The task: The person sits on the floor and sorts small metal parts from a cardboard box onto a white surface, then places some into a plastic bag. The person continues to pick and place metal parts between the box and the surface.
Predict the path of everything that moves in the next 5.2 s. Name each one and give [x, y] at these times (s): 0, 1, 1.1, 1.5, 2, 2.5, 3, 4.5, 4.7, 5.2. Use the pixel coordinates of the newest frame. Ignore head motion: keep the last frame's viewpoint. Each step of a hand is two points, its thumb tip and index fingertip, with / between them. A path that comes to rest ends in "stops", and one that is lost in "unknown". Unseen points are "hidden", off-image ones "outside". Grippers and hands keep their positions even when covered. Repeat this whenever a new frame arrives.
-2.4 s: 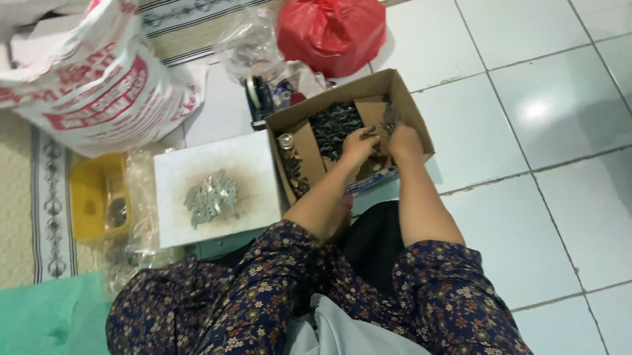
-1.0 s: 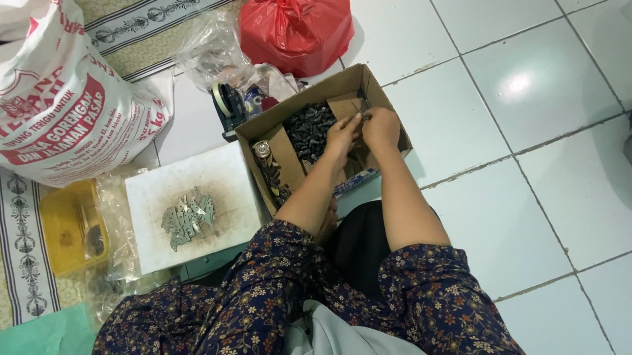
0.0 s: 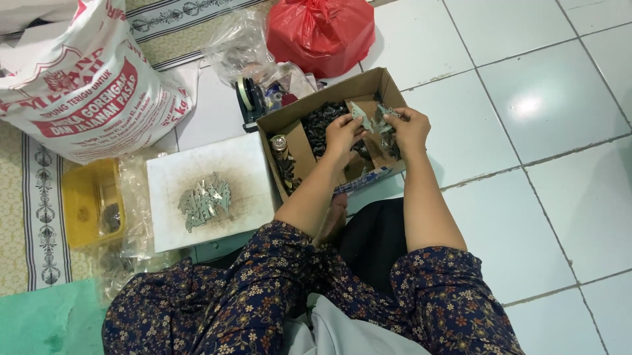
bunch of flat silver metal plates: [373, 119] [236, 201] [222, 202] hidden hidden hidden hidden hidden hidden hidden
bunch of flat silver metal plates: hidden hidden hidden hidden hidden [374, 119] [376, 118] hidden [377, 115] [320, 147]
left hand: [361, 117]/[356, 116] [233, 203]/[226, 195] [219, 203]/[209, 194] [177, 207]/[166, 198] [275, 155]/[269, 145] [375, 125]/[365, 122] [383, 113]/[370, 121] [375, 118]/[367, 124] [380, 109]/[363, 116] [322, 139]/[314, 136]
right hand: [385, 116]/[393, 112] [235, 196]/[239, 188] [219, 199]/[223, 188] [269, 162]/[271, 147] [391, 123]/[396, 115] [380, 139]/[386, 116] [380, 133]/[390, 125] [381, 128]/[379, 134] [379, 121]/[379, 120] [320, 149]/[321, 144]

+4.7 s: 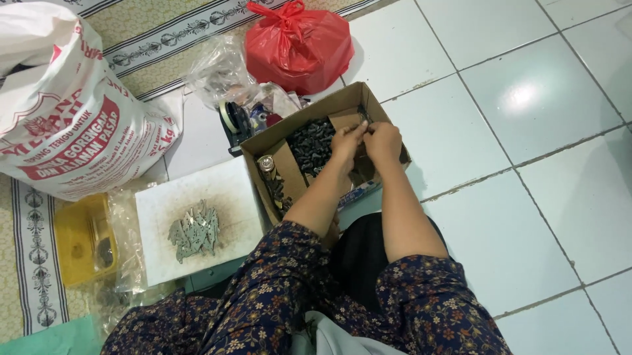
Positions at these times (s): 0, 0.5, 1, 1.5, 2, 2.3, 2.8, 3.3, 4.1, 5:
bunch of flat silver metal plates: [366, 128] [309, 168] [240, 224] hidden hidden hidden hidden hidden hidden hidden
bunch of flat silver metal plates: hidden hidden hidden hidden hidden hidden hidden hidden [366, 144] [233, 226]
left hand: [368, 122]/[353, 129] [311, 160]/[303, 156] [238, 233]/[233, 226] [179, 243]/[159, 237] [221, 209]/[213, 198] [315, 168]/[314, 156] [373, 133]/[364, 132] [369, 146]/[367, 138] [367, 145]/[361, 139] [230, 222]/[231, 219]
right hand: [369, 134]/[369, 133] [309, 171]/[310, 165] [239, 223]/[241, 211] [213, 219]/[212, 194] [375, 142]/[375, 134] [380, 151]/[382, 152] [374, 153]/[374, 158] [374, 150]/[375, 153] [366, 136]/[371, 127] [236, 216]/[233, 198]

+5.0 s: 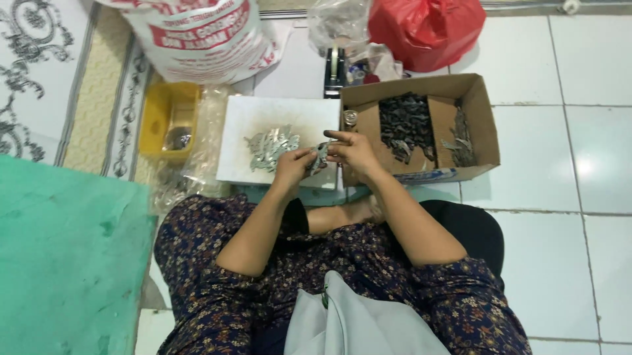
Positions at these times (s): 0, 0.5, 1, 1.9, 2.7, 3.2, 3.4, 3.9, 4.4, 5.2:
bunch of flat silver metal plates: hidden hidden hidden hidden [461, 139] [460, 133] [458, 133] [443, 126] [331, 149] hidden
left hand: [321, 152]/[316, 151] [250, 144]/[245, 136] [362, 130]/[362, 121] [440, 148]/[445, 145] [451, 132]/[446, 128] [460, 136]/[455, 131] [461, 137]/[455, 126] [448, 127]/[432, 116] [333, 154]/[323, 141] [252, 132]/[248, 125]
right hand: [328, 149]/[328, 133] [336, 145]/[339, 124] [484, 140]/[492, 130] [468, 145]/[466, 149] [470, 132]/[472, 128] [470, 129]/[477, 124] [468, 133]/[472, 129] [450, 126]/[456, 121] [338, 148]/[344, 138] [375, 129]/[381, 116]

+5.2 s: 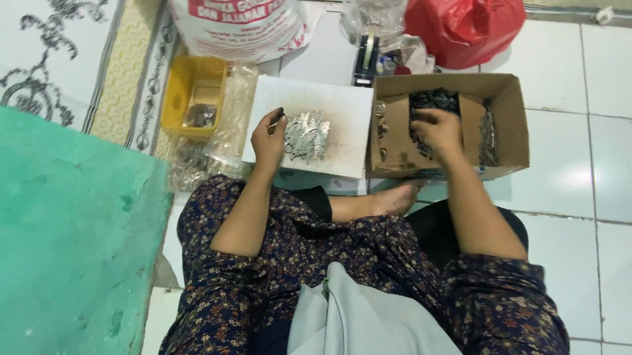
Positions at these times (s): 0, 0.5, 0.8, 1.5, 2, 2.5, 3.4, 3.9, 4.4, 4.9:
bunch of flat silver metal plates: hidden hidden hidden hidden hidden [494, 131] [492, 124] [435, 126] [377, 141] hidden
left hand: [284, 118]/[279, 110] [431, 118]/[433, 112] [500, 134]/[476, 135] [468, 152]/[474, 151] [483, 142]/[484, 131] [498, 133]/[486, 127] [490, 125]/[480, 123] [443, 127]/[431, 126] [380, 139]/[373, 137] [288, 132]/[278, 124]
right hand: [410, 124]/[417, 111] [496, 152]/[497, 145] [485, 155]/[482, 158] [485, 148]/[482, 153] [494, 148]/[497, 149] [504, 131]/[507, 126] [504, 128]/[506, 123] [462, 138]/[462, 135] [384, 137]/[388, 131] [324, 139]/[327, 125]

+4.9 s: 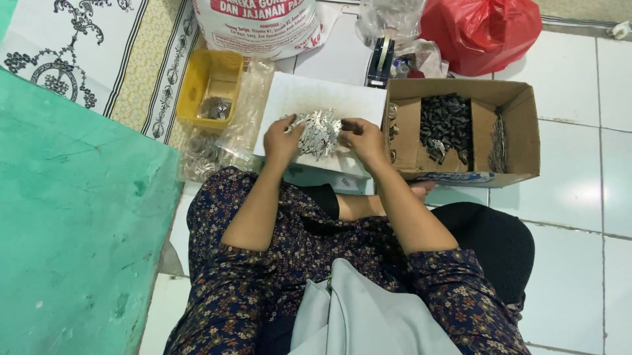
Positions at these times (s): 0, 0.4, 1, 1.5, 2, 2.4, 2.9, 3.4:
small cluster of silver metal plates: [436, 148] hidden hidden hidden [335, 128] hidden hidden hidden
pile of flat silver metal plates: [318, 133] [318, 133] [318, 133] [318, 133] [318, 133] [313, 134] [302, 135] [302, 135]
left hand: [304, 126]/[294, 117] [369, 129]/[368, 120] [456, 125]/[449, 126] [442, 135]/[446, 122] [339, 136]/[341, 121] [304, 144]/[294, 126] [341, 118]/[340, 104] [472, 159]/[480, 153]
right hand: [339, 135]/[342, 121] [447, 128]/[450, 121] [450, 143]/[448, 148] [480, 144]/[481, 144] [418, 135]/[419, 125] [329, 147]/[327, 132] [477, 134]/[480, 126] [490, 163]/[489, 163]

